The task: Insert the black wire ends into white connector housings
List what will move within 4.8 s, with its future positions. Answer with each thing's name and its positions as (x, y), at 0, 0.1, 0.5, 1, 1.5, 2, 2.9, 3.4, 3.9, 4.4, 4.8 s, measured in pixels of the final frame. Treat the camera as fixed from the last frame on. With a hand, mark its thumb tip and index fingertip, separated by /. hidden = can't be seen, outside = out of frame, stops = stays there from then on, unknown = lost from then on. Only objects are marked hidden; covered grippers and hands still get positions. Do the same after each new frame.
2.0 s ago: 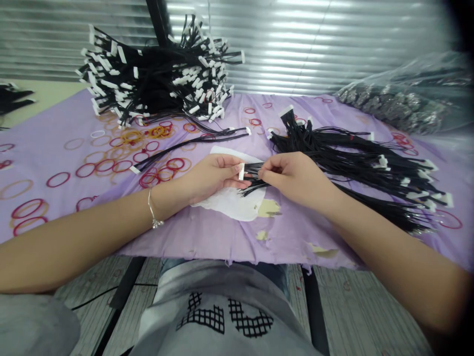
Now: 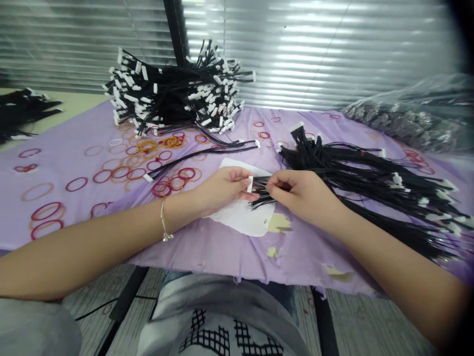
black wire harness with white connector: (259, 185) (259, 185) (259, 184) (259, 185) (259, 185) (259, 185) (256, 185) (260, 176) (268, 177) (263, 178) (262, 178)
left hand: (252, 184)/(257, 184) (252, 184)/(257, 184) (252, 183)/(258, 184) (253, 183)/(258, 183) (252, 184)/(259, 184) (253, 183)/(259, 184) (254, 185)/(259, 188) (256, 177)/(258, 174) (267, 182)/(266, 168) (257, 180)/(261, 177) (256, 180)/(261, 177)
right hand: (271, 191)/(270, 197) (272, 189)/(271, 196) (271, 187)/(272, 196) (269, 189)/(271, 198) (270, 190)/(271, 197) (270, 188)/(270, 196) (262, 192)/(261, 200) (267, 186)/(267, 173) (284, 178)/(280, 175) (268, 199)/(263, 195) (268, 199)/(265, 200)

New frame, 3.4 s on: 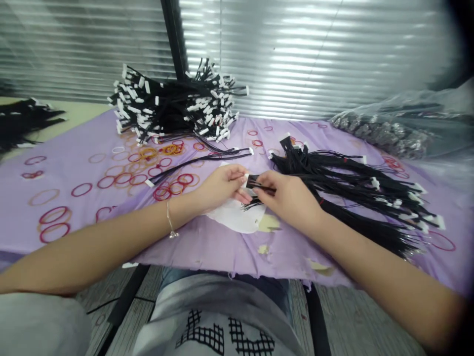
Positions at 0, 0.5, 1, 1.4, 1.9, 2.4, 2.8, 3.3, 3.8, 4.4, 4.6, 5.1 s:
black wire harness with white connector: (253, 181) (261, 182) (255, 182) (255, 183) (254, 183) (256, 185) (256, 188) (255, 192) (254, 183) stops
left hand: (249, 181)/(252, 179) (259, 186)/(258, 174) (250, 184)/(254, 181) (250, 184)/(254, 181) (249, 185)/(254, 182) (251, 188)/(258, 183) (256, 191)/(260, 186) (257, 195)/(260, 191) (250, 184)/(256, 182) stops
right hand: (259, 189)/(260, 178) (274, 183)/(272, 180) (260, 201)/(256, 198) (261, 202)/(258, 203) (264, 194)/(263, 196) (266, 189)/(265, 194) (266, 189)/(265, 195) (261, 191)/(260, 197) (264, 186)/(259, 182) (263, 200)/(260, 201) (264, 196)/(261, 199) (261, 200)/(260, 206)

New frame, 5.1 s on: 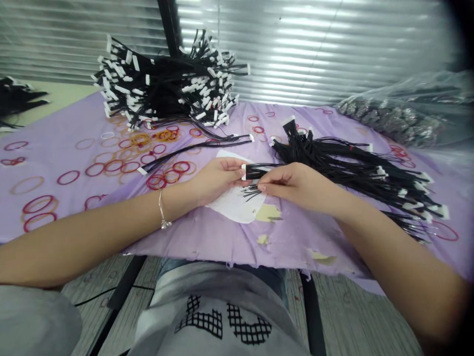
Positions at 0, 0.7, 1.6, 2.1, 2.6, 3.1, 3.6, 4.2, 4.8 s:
left hand: (248, 174)/(254, 170) (252, 179)/(257, 174) (251, 181)/(259, 176) (253, 185)/(259, 177) (248, 176)/(256, 171) (246, 174)/(254, 169) (247, 176)/(257, 172) stops
right hand: (261, 189)/(260, 196) (264, 177)/(269, 186) (261, 179)/(263, 186) (256, 181)/(258, 186) (260, 194)/(259, 193) (264, 182)/(263, 183) (265, 176)/(262, 181) (264, 175)/(261, 179) (262, 178)/(261, 184)

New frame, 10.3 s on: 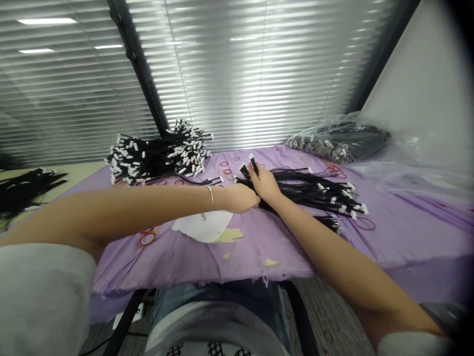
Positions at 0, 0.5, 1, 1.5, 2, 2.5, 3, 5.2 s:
small bunch of loose black wires: (261, 202) (229, 214) (183, 185) (187, 215) (189, 215) (193, 215) (187, 206) hidden
white tissue sheet: (204, 222) (204, 222) (204, 222) (204, 222) (204, 222) (204, 222) (204, 222) (202, 193)
left hand: (250, 206)/(248, 206) (199, 215)/(203, 221) (146, 199)/(138, 212) (181, 217)/(179, 220) (187, 219)/(182, 220) (189, 217)/(186, 218) (184, 207)/(183, 213) unknown
right hand: (250, 168)/(250, 173) (250, 172)/(249, 174) (248, 173)/(249, 175) (244, 184)/(248, 184) (242, 241)/(234, 240) (253, 252)/(246, 252) (265, 246)/(262, 244) (219, 209)/(215, 202)

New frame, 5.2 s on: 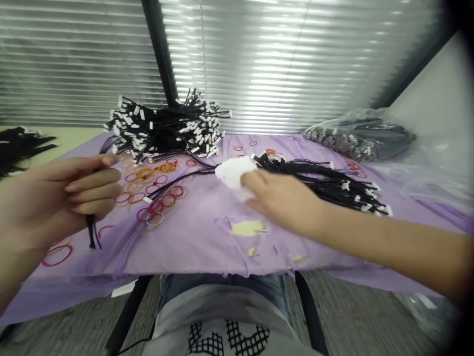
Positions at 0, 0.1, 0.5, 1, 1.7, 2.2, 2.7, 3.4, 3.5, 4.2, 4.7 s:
small bunch of loose black wires: hidden (121, 154) (170, 159) (197, 157) (206, 159) (210, 171) (198, 156) (209, 201) (211, 197) (193, 193) (196, 195)
white tissue sheet: (237, 176) (244, 193) (244, 195) (223, 172) (241, 170) (251, 193) (263, 227) (249, 192) (249, 194) (221, 238) (240, 223)
right hand: (256, 196)/(250, 188) (263, 214)/(247, 209) (240, 182)/(256, 176) (265, 167)/(248, 162) (263, 171)/(253, 163) (262, 166)/(258, 159) (282, 199)/(268, 206) (269, 150)/(255, 150) (271, 156)/(257, 157) (253, 218)/(226, 212) (264, 223)/(261, 207)

